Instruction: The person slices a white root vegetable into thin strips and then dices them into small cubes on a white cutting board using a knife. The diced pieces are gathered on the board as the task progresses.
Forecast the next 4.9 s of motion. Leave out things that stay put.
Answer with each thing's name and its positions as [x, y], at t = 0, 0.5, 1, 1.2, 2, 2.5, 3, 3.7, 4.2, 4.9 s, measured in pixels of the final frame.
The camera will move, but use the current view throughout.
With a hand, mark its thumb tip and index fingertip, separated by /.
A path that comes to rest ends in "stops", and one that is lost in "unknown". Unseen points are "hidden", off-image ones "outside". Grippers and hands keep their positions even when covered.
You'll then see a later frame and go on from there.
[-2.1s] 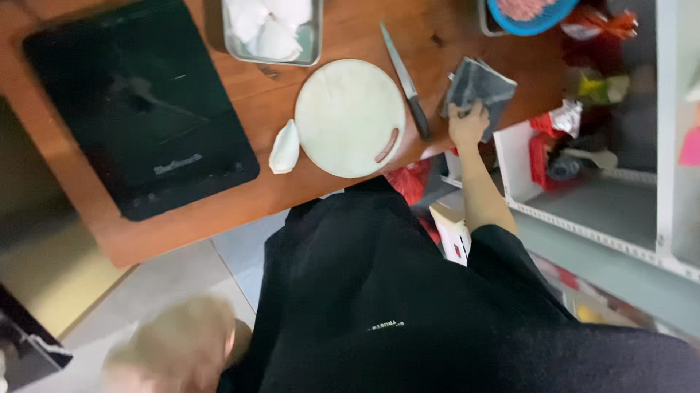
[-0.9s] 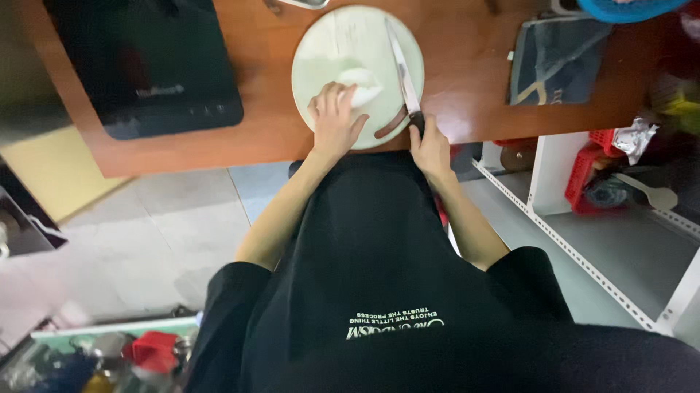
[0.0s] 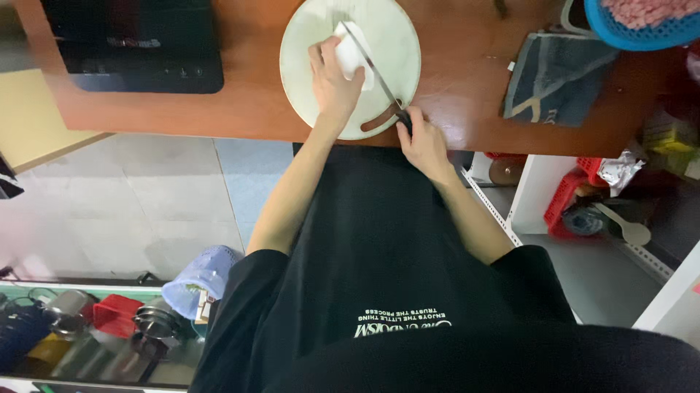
black-handled kitchen knife: [383, 84] [386, 94] [383, 90] [384, 88] [385, 88] [429, 85] [411, 87] [392, 85] [416, 92] [363, 104]
white vegetable wedge: [352, 55] [344, 66] [338, 54] [338, 54] [340, 51] [351, 60] [350, 61] [347, 57] [333, 49] [325, 63]
left hand: [356, 68]/[340, 41] [340, 58]/[329, 49] [352, 48]/[335, 48] [349, 48]/[333, 52] [351, 49]/[335, 46] [344, 70]/[335, 46] [348, 66]/[337, 49] [342, 65]/[334, 38] [395, 36]/[375, 14] [322, 73]/[308, 45]
right hand: [401, 124]/[406, 111] [407, 130]/[410, 109] [406, 129]/[406, 103] [408, 126]/[407, 104] [410, 124]/[415, 117] [438, 117]/[444, 121] [420, 129]/[428, 121] [410, 129]/[417, 127] [432, 136]/[443, 125] [385, 139]/[390, 128]

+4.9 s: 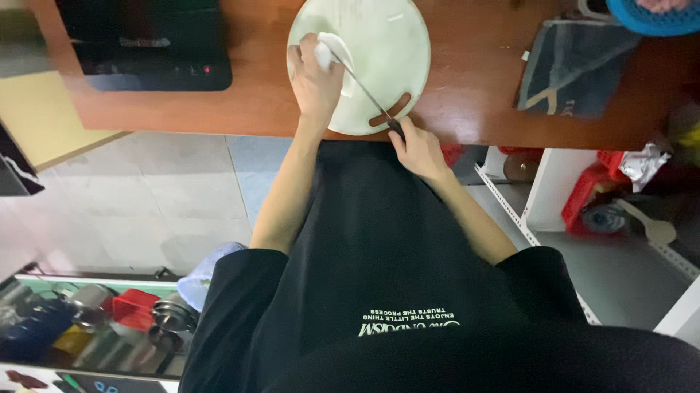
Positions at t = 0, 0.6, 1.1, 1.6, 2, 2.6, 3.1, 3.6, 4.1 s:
black-handled kitchen knife: [372, 99] [368, 99] [375, 91] [375, 95] [385, 104] [392, 85] [388, 89] stops
white vegetable wedge: [332, 57] [327, 65] [341, 58] [341, 66] [335, 72] [348, 83] [334, 105] [325, 81] [357, 74]
oval white vegetable slice: hidden hidden hidden hidden [356, 54] [391, 28] stops
left hand: [330, 68]/[315, 39] [311, 76]/[307, 59] [322, 60]/[319, 61] [326, 60]/[323, 63] [321, 61]/[318, 66] [331, 88]/[328, 85] [327, 82]/[330, 85] [329, 86]/[330, 72] [351, 82]/[352, 65]
right hand: [394, 134]/[399, 123] [393, 135]/[402, 128] [398, 126]/[405, 120] [395, 126]/[404, 114] [409, 139]/[418, 132] [411, 122]/[420, 112] [405, 131]/[414, 128] [408, 135]/[418, 132] [409, 136]/[411, 117]

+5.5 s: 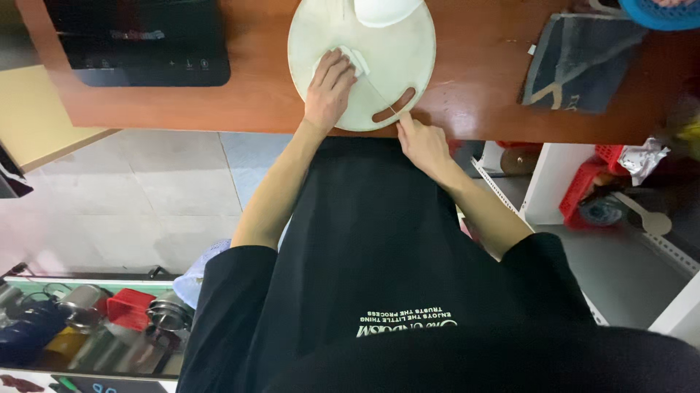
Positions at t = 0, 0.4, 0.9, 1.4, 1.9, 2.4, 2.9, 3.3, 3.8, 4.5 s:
black-handled kitchen knife: [382, 98] [384, 100] [381, 100] [384, 97] [373, 96] [378, 97] [371, 108] [360, 123] [351, 125] [349, 115]
white vegetable wedge: [350, 61] [348, 61] [348, 63] [341, 59] [339, 64] [340, 65] [348, 97] [346, 107] [342, 106] [338, 104]
left hand: [354, 74]/[353, 69] [352, 73]/[352, 70] [355, 76]/[351, 71] [353, 74]/[348, 71] [353, 75]/[348, 76] [353, 75]/[346, 73] [350, 109]/[347, 105] [345, 114]/[344, 111] [340, 116]/[343, 112] [335, 113]/[338, 110]
right hand: [399, 126]/[402, 115] [401, 128]/[405, 122] [398, 130]/[402, 125] [403, 131]/[407, 124] [387, 121]/[393, 117] [400, 131]/[407, 126] [383, 142]/[392, 142] [360, 156]/[368, 153] [348, 157]/[358, 155] [346, 151]/[355, 149]

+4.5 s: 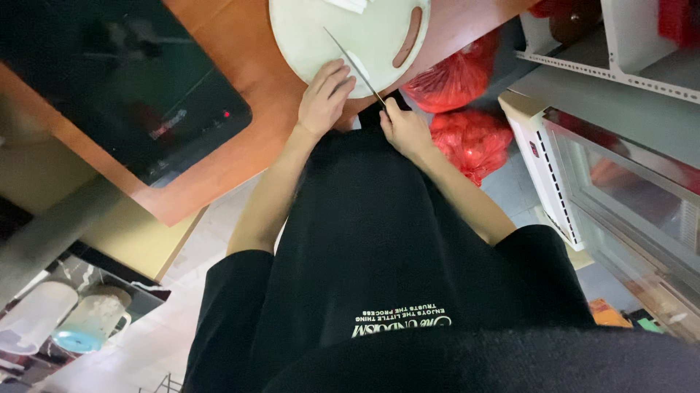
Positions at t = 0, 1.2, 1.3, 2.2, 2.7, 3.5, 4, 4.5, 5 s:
black-handled kitchen knife: [364, 80] [352, 81] [345, 72] [361, 59] [300, 79] outside outside [334, 48] [347, 61]
white vegetable wedge: [349, 72] [340, 75] [338, 73] [335, 77] [326, 100] [289, 15] [319, 74] [317, 68] [323, 42]
left hand: [350, 83]/[352, 77] [351, 84]/[350, 81] [348, 86]/[347, 82] [339, 84]/[333, 73] [325, 79]/[326, 73] [278, 12]/outside [320, 84]/[319, 57] [313, 76]/[317, 56] [329, 53]/[326, 45]
right hand: [381, 116]/[389, 109] [369, 110]/[374, 99] [364, 106]/[372, 97] [375, 103]/[380, 81] [341, 109]/[327, 70] outside outside [361, 85]/[362, 70] [364, 95]/[366, 84]

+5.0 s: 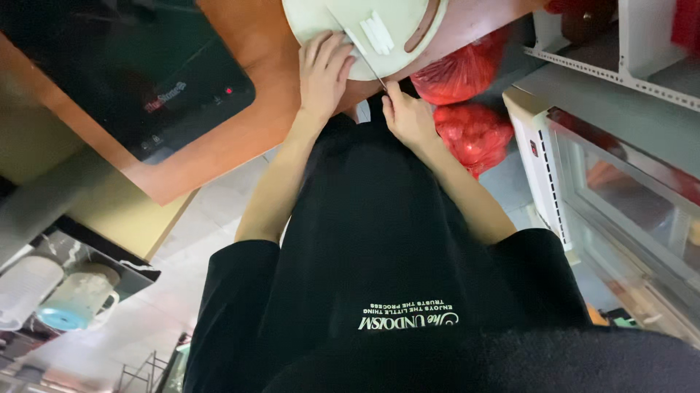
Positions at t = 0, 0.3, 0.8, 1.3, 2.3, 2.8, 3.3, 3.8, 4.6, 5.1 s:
black-handled kitchen knife: [369, 64] [369, 61] [364, 59] [374, 72] [375, 86] [414, 56] [427, 38] outside [391, 76] [405, 45]
white vegetable wedge: [347, 46] [345, 42] [344, 50] [338, 54] [316, 49] outside hidden hidden hidden hidden
large curved white vegetable chunk: hidden hidden hidden hidden hidden hidden hidden hidden [341, 67] [365, 60]
left hand: [352, 57]/[350, 48] [351, 56]/[349, 49] [352, 60]/[350, 55] [349, 58]/[344, 59] [319, 39]/[317, 38] outside outside outside [319, 72]/[318, 60] [352, 49]/[344, 56]
right hand: [385, 101]/[387, 89] [389, 99]/[393, 93] [384, 94]/[388, 83] [391, 103]/[398, 101] [397, 117]/[405, 116] [419, 105]/[426, 99] [432, 82]/[439, 82] [432, 44]/[436, 42] [408, 99]/[420, 91] [418, 89]/[428, 84]

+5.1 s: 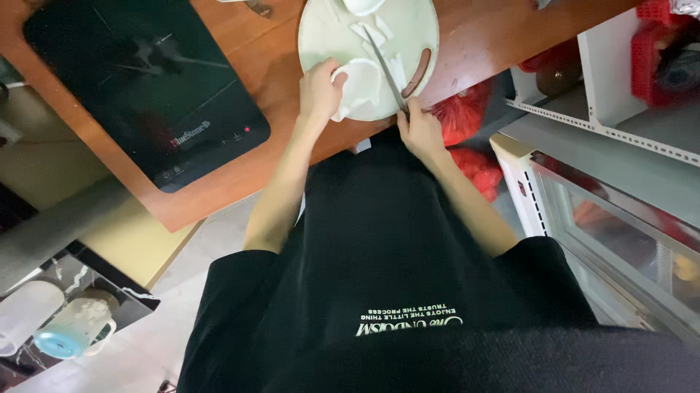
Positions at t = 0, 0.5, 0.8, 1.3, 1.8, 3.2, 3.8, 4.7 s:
black-handled kitchen knife: [389, 76] [370, 89] [364, 93] [378, 106] [360, 99] [401, 120] [375, 97] [379, 107]
large curved white vegetable chunk: [354, 86] [356, 78] [351, 80] [326, 74] [340, 88] [308, 42] stops
broad white vegetable slice: hidden hidden hidden [379, 64] [379, 64] [379, 64] [358, 84] [356, 83]
left hand: [342, 75]/[335, 80] [346, 68]/[337, 72] [337, 72]/[328, 79] [310, 63]/[307, 63] [324, 89]/[319, 97] outside [351, 94]/[341, 96] [343, 92]/[339, 98]
right hand: [400, 114]/[409, 111] [387, 124]/[392, 119] [382, 125]/[387, 122] [393, 135]/[400, 130] [377, 131]/[383, 126] [418, 152]/[427, 154] [388, 130]/[396, 124] [394, 140]/[402, 136]

